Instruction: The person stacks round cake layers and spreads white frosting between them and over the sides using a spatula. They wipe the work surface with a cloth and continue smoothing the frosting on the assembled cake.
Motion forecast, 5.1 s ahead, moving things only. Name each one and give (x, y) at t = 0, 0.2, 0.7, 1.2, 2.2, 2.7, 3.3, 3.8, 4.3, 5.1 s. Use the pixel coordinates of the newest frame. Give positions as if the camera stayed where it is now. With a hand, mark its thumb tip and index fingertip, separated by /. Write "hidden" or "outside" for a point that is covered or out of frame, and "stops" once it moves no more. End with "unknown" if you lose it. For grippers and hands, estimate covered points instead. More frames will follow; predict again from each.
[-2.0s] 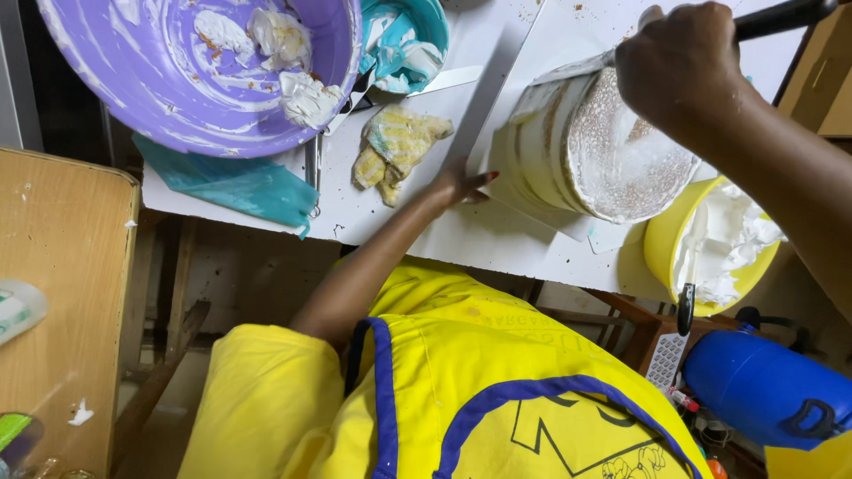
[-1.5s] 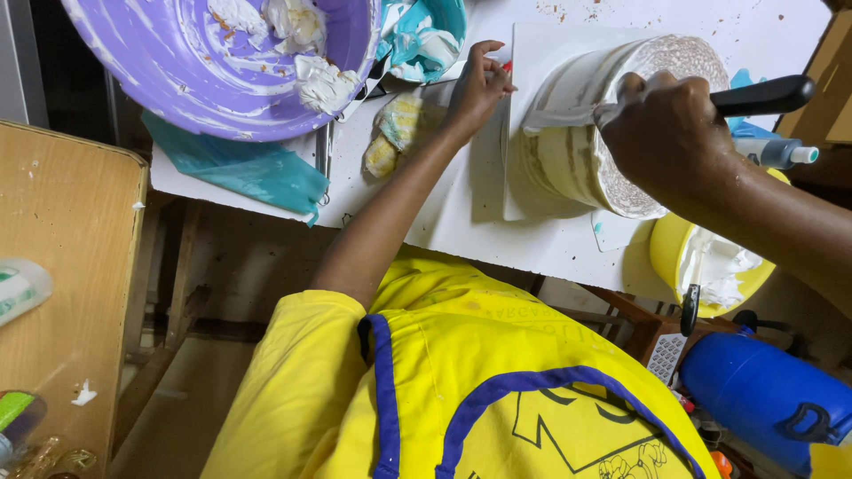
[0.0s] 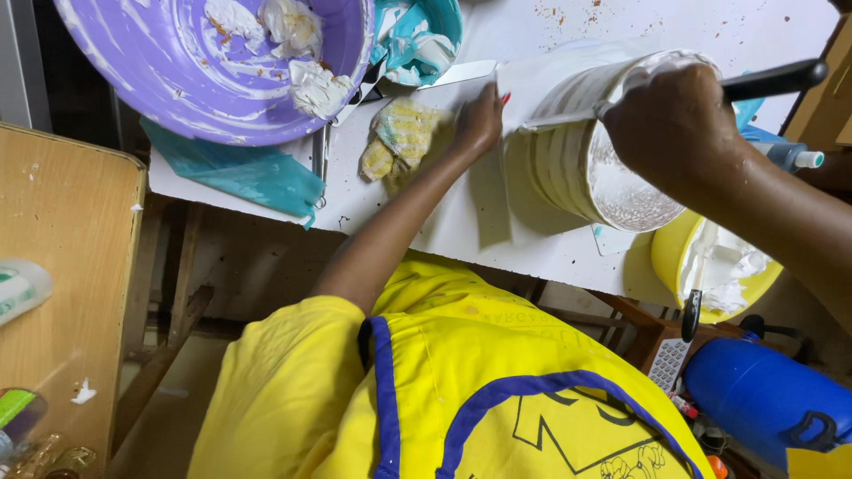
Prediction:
round frosted layer cake on square white board: (612, 146) (609, 143) (632, 134) (632, 134) (607, 119) (604, 124) (602, 119) (622, 125) (606, 114) (616, 112)
black-handled metal icing spatula: (666, 101) (653, 129) (605, 189) (346, 98) (736, 229) (705, 207) (752, 218) (704, 193) (673, 195) (721, 205)
left hand: (498, 99)/(497, 96) (519, 83)/(518, 57) (331, 168)/(344, 151) (271, 121)/(300, 128) (506, 76)/(486, 54) (476, 153)/(466, 152) (489, 191)/(484, 203) (505, 125)/(474, 92) (483, 151)/(480, 133) (501, 134)/(465, 105)
right hand: (634, 108)/(657, 127) (621, 133)/(650, 146) (592, 195)/(628, 209) (420, 172)/(394, 141) (689, 292)/(706, 269) (673, 275)/(684, 249) (708, 279)/(734, 254) (670, 270)/(674, 242) (669, 265)/(674, 236) (690, 265)/(699, 242)

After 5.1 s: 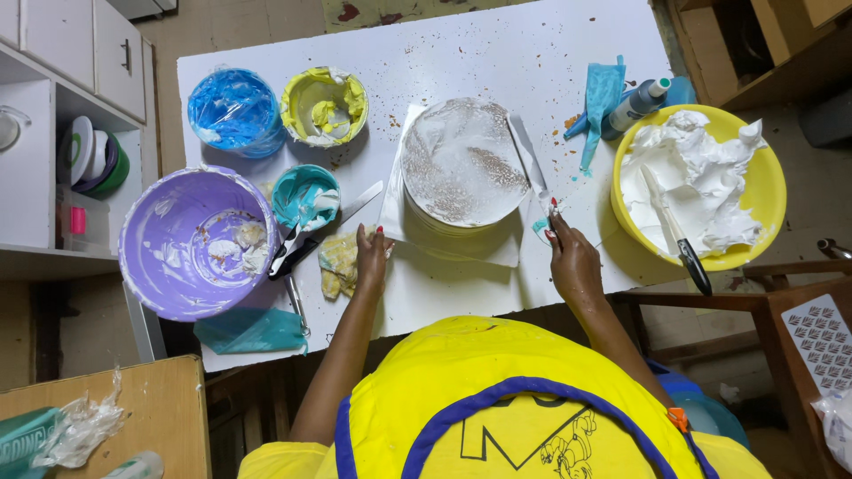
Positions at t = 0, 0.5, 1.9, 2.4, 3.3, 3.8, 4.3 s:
black-handled metal icing spatula: (537, 184) (557, 177) (525, 185) (507, 199) (582, 244) (595, 223) (605, 228)
stained yellow wiping cloth: (338, 263) (338, 263) (338, 263) (338, 263) (338, 263) (360, 254) (424, 273)
left hand: (378, 232)/(358, 228) (397, 250)/(397, 246) (399, 255)/(400, 254) (388, 244)/(383, 239) (386, 221)/(367, 205) (356, 279)/(356, 271) (415, 288)/(409, 290)
right hand: (554, 237)/(553, 216) (568, 235)/(566, 211) (550, 242)/(543, 218) (540, 252)/(532, 227) (588, 293)/(593, 272) (595, 268)/(606, 250) (504, 291)/(498, 281)

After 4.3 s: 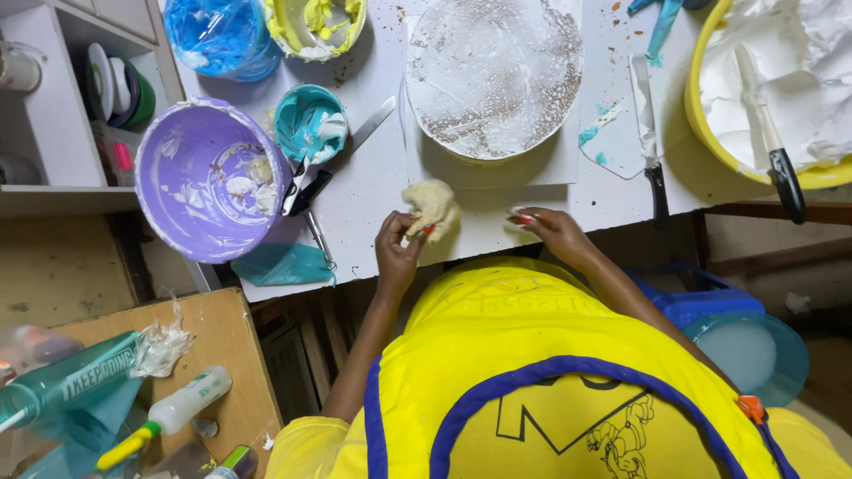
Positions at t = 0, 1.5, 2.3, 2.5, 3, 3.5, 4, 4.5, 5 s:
round frosted layer cake on square white board: (493, 82) (467, 80) (468, 77) (472, 74) (469, 70) (470, 64) (472, 75) (476, 69) (471, 63)
stained yellow wiping cloth: (430, 209) (559, 194) (545, 172) (539, 188) (580, 193) (552, 165) (543, 171) (554, 176) (542, 199)
left hand: (423, 225)/(416, 228) (380, 111)/(389, 115) (379, 99)/(385, 98) (385, 118)/(388, 115) (422, 167)/(422, 165) (408, 129)/(388, 113) (408, 133)/(390, 120) (423, 146)/(401, 134) (412, 162)/(405, 157)
right hand: (526, 222)/(520, 210) (576, 173)/(588, 175) (559, 144)/(556, 130) (545, 200)/(538, 187) (613, 182)/(617, 188) (579, 106)/(577, 104) (557, 113)/(554, 110) (519, 179)/(512, 176) (543, 205)/(562, 173)

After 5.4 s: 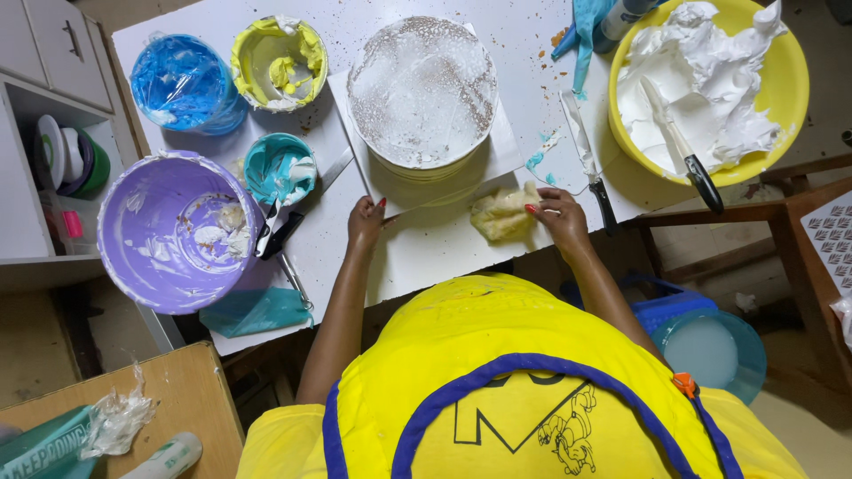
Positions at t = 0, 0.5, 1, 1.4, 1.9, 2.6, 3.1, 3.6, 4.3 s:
round frosted layer cake on square white board: (423, 104) (421, 107) (423, 108) (418, 108) (415, 103) (415, 85) (414, 67) stops
stained yellow wiping cloth: (505, 214) (497, 193) (485, 196) (480, 212) (408, 250) (367, 259) (398, 223) (420, 221) (456, 207)
left hand: (379, 205)/(379, 200) (390, 209)/(389, 207) (395, 213)/(392, 209) (436, 248)/(419, 223) (405, 246)/(405, 255) (361, 263)/(360, 261) (383, 226)/(388, 219) (383, 217)/(381, 241) (382, 168)/(387, 168)
right hand: (529, 213)/(528, 206) (503, 130)/(502, 127) (486, 173)/(480, 166) (453, 225)/(443, 218) (446, 238)/(435, 223) (466, 165)/(462, 165) (430, 228)/(418, 233) (459, 207)/(453, 210) (476, 185)/(471, 183)

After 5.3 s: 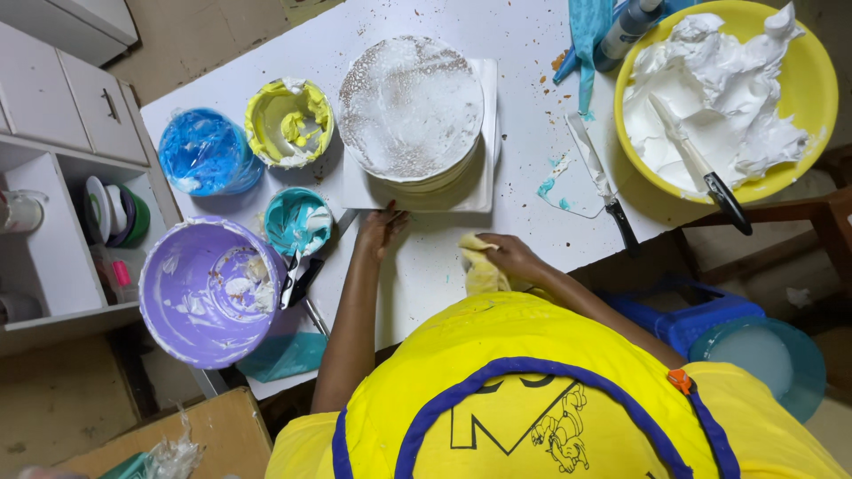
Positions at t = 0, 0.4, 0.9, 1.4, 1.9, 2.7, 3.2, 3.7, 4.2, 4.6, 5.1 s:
round frosted layer cake on square white board: (413, 120) (423, 120) (428, 121) (438, 127) (440, 116) (435, 119) (427, 120) (423, 122) stops
stained yellow wiping cloth: (482, 266) (509, 252) (499, 269) (514, 268) (494, 258) (456, 260) (458, 258) (478, 247) (482, 256) stops
left hand: (393, 200)/(391, 203) (370, 207)/(366, 194) (322, 155)/(327, 146) (329, 129)/(329, 126) (327, 166)/(313, 166) (410, 205)/(415, 207) (404, 205)/(411, 204) (395, 206)/(404, 207) (473, 280)/(466, 247) (477, 266)/(475, 267) (459, 270)/(455, 250)
right hand: (486, 252)/(475, 241) (523, 226)/(524, 215) (490, 260)/(488, 237) (519, 263)/(519, 254) (495, 249)/(490, 241) (461, 229)/(447, 229) (464, 225)/(462, 206) (495, 209)/(487, 199) (483, 262)/(487, 261) (480, 255)/(489, 260) (502, 227)/(502, 230)

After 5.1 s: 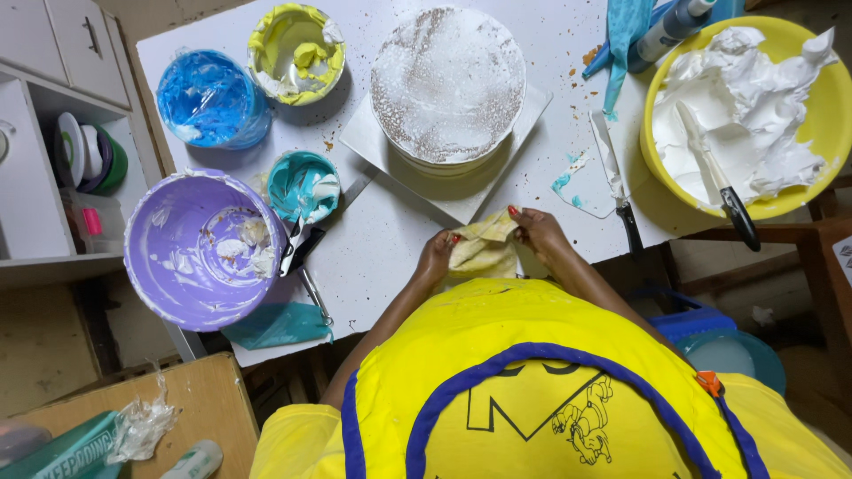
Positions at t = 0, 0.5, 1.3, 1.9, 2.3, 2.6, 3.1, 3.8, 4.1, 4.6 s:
stained yellow wiping cloth: (485, 245) (502, 232) (508, 195) (502, 204) (493, 212) (490, 222) (518, 216) stops
left hand: (465, 252)/(464, 231) (463, 221)/(461, 216) (370, 155)/(372, 152) (373, 154)/(367, 151) (385, 159)/(377, 161) (406, 165)/(401, 159) (415, 178)/(422, 178) (386, 185)/(378, 177) (396, 194)/(398, 191) (378, 182)/(384, 181)
right hand: (511, 213)/(510, 216) (532, 211)/(526, 209) (534, 127)/(532, 116) (512, 149)/(511, 144) (507, 172)/(499, 168) (490, 191)/(477, 186) (537, 200)/(528, 189) (539, 213)/(549, 204) (564, 207)/(561, 198) (557, 198)/(557, 195)

